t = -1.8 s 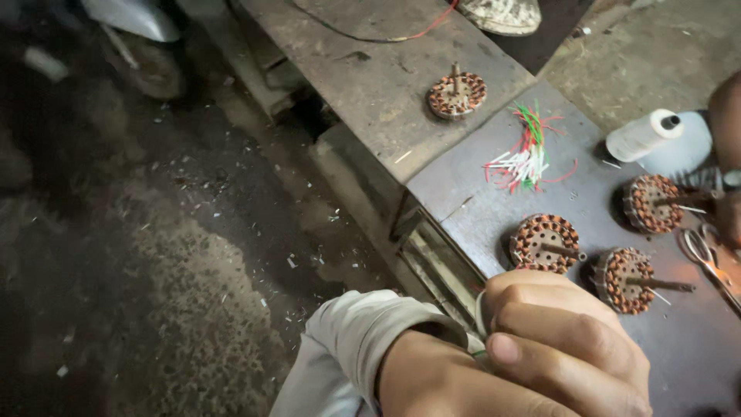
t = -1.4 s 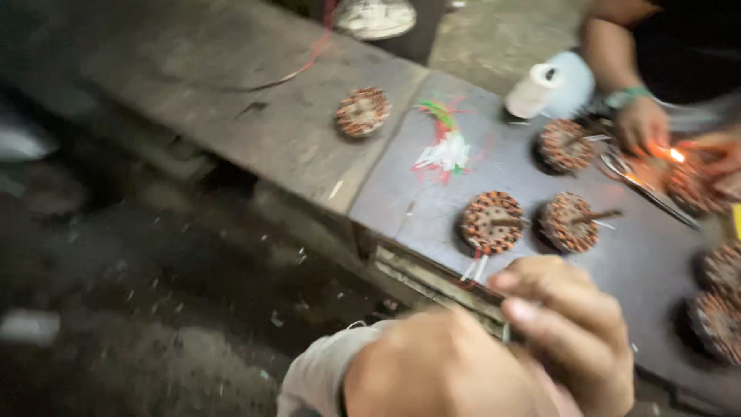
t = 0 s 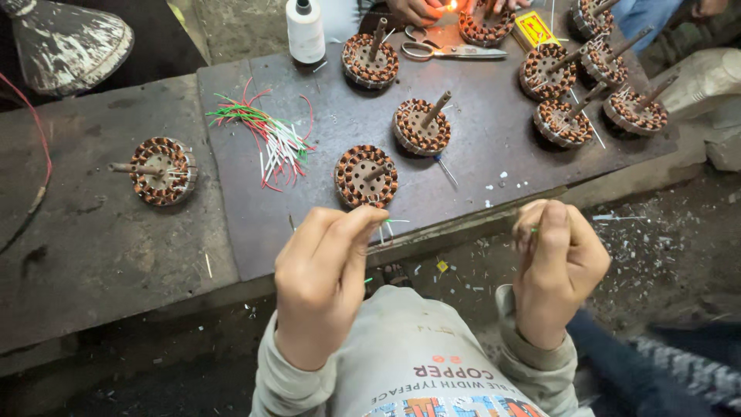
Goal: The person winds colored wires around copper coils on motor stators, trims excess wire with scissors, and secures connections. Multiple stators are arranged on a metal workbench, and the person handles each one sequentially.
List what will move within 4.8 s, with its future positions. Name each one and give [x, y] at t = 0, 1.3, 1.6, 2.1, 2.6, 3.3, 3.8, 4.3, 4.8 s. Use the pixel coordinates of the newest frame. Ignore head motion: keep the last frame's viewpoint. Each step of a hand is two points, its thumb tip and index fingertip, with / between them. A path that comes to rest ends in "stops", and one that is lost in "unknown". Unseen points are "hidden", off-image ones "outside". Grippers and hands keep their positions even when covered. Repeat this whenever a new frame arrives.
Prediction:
green wire with white sleeve: [534, 229] [443, 210] [413, 195] [418, 202] [406, 215] [403, 212] [396, 211] [396, 203] [447, 194]
left hand: [378, 230]/[384, 210] [399, 203]/[387, 189] [381, 210]/[380, 194] [398, 203]/[393, 197] [410, 227]/[404, 225] [401, 217]/[393, 217] [400, 224]/[394, 217] [394, 213]/[389, 209] [389, 215]/[386, 216]
right hand: [544, 211]/[523, 232] [438, 204]/[435, 207] [416, 194]/[412, 194] [418, 193]/[412, 195] [413, 215]/[412, 215] [407, 211]/[407, 206] [401, 209]/[398, 202] [397, 205]/[392, 201] [394, 205]/[383, 205]

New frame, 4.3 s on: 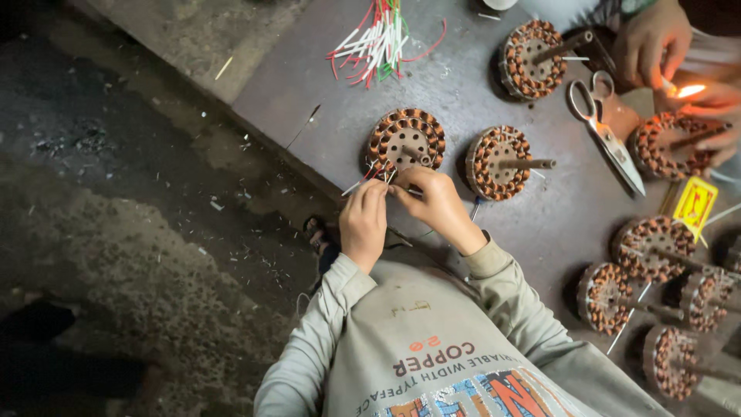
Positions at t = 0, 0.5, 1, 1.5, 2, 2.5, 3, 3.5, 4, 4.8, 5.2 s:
green wire with white sleeve: [396, 189] [438, 236] stops
left hand: [382, 193]/[383, 187] [381, 190]/[378, 188] [381, 189]/[378, 185] [378, 184]/[373, 180] [393, 204]/[387, 200] [389, 199]/[384, 195] [390, 196]/[385, 192] [390, 197]/[385, 193] [395, 200]/[391, 198] [388, 196]/[383, 193] [389, 197]/[384, 194]

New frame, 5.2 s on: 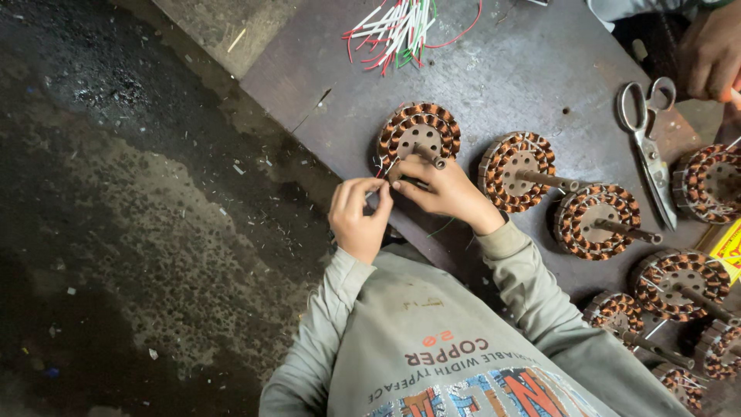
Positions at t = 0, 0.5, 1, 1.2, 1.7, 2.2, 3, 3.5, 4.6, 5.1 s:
large metal scissors: [648, 151] [648, 151] [648, 151] [648, 151] [648, 151] [678, 178] [648, 42] [476, 266] [462, 283] [431, 258]
green wire with white sleeve: [441, 227] [439, 229] [438, 219] [438, 214] [437, 200] [449, 205] stops
left hand: [386, 189]/[380, 186] [385, 190]/[380, 186] [390, 194]/[385, 191] [389, 195]/[386, 192] [367, 205]/[371, 195] [340, 203]/[344, 191] [319, 188]/[323, 176] [379, 139]/[446, 209] [430, 245]/[429, 227] [401, 174]/[398, 160]
right hand: [399, 188]/[396, 179] [397, 189]/[396, 180] [401, 193]/[397, 180] [405, 200]/[400, 187] [446, 243]/[452, 221] [639, 117]/[657, 102] [609, 64]/[625, 44] [447, 337]/[461, 330] [432, 321]/[437, 321] [411, 296]/[439, 297]

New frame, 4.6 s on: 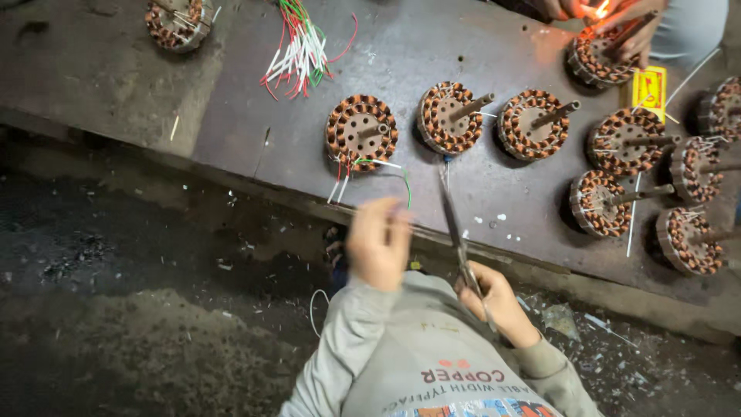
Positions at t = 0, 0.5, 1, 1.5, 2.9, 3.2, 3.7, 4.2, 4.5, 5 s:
large metal scissors: [461, 249] [424, 244] [421, 237] [421, 235] [413, 257] [406, 252] [408, 242] [411, 259] [391, 257] [372, 241]
left hand: [402, 213]/[394, 201] [360, 188]/[351, 179] [357, 192]/[352, 185] [358, 194]/[354, 186] [352, 194]/[346, 185] [346, 193]/[344, 186] [345, 196]/[342, 191] [335, 186]/[328, 170] [329, 187]/[327, 182] [320, 198]/[319, 193]
right hand: [455, 292]/[459, 290] [425, 280]/[450, 270] [423, 274]/[448, 263] [426, 273]/[451, 259] [415, 289]/[437, 297] [405, 288]/[427, 291] [409, 284]/[431, 272] [419, 293]/[436, 299] [400, 288]/[409, 301] [366, 277]/[398, 277]

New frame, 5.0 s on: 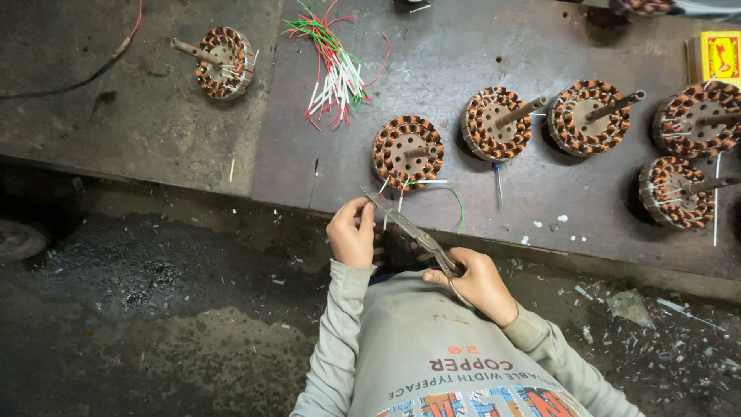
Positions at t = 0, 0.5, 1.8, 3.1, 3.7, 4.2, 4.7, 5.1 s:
large metal scissors: [425, 241] [457, 264] [441, 250] [544, 208] [525, 199] stops
green wire with white sleeve: [445, 183] [445, 183] [445, 183] [445, 183] [405, 181] [397, 171] [401, 174] [390, 168]
left hand: [370, 205]/[367, 200] [377, 187]/[373, 168] [382, 203]/[377, 197] [381, 182]/[377, 176] [370, 195]/[375, 179] [369, 172]/[383, 161] [370, 175]/[380, 162] [364, 164]/[371, 157]
right hand: [424, 278]/[456, 274] [464, 302]/[485, 297] [442, 291]/[471, 284] [567, 241]/[570, 222] [417, 194]/[419, 177] [398, 175]/[409, 173] [401, 181]/[408, 172] [391, 176]/[396, 167]

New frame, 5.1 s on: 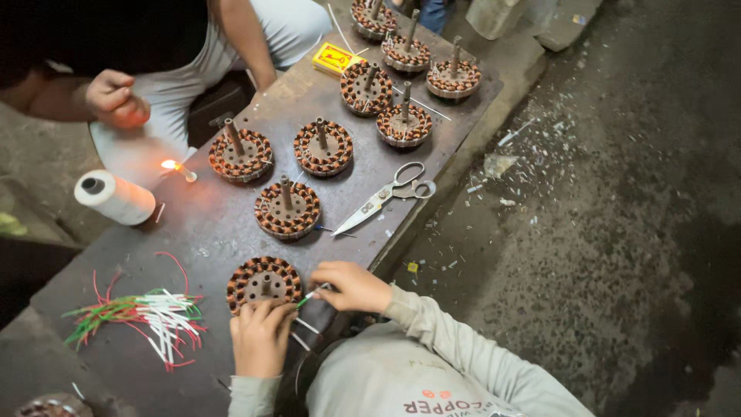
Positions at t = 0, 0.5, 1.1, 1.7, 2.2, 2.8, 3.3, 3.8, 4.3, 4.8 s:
green wire with white sleeve: [311, 294] [312, 306] [304, 307] [297, 314] [298, 317] [310, 314] [304, 318] [308, 320] [308, 319] [299, 322]
left hand: [295, 316]/[293, 307] [284, 317]/[284, 310] [286, 318]/[283, 310] [283, 323]/[282, 311] [282, 324]/[283, 310] [289, 323]/[290, 313] [286, 331]/[292, 312] [277, 333]/[280, 305] [278, 331]/[282, 305] [278, 342]/[280, 309]
right hand: [318, 297]/[314, 289] [303, 316]/[302, 305] [298, 315]/[304, 302] [299, 315]/[313, 314] [300, 318]/[314, 313] [305, 321]/[315, 312] [304, 321]/[316, 313] [313, 320]/[327, 316] [312, 319]/[320, 314] [302, 323]/[308, 317]

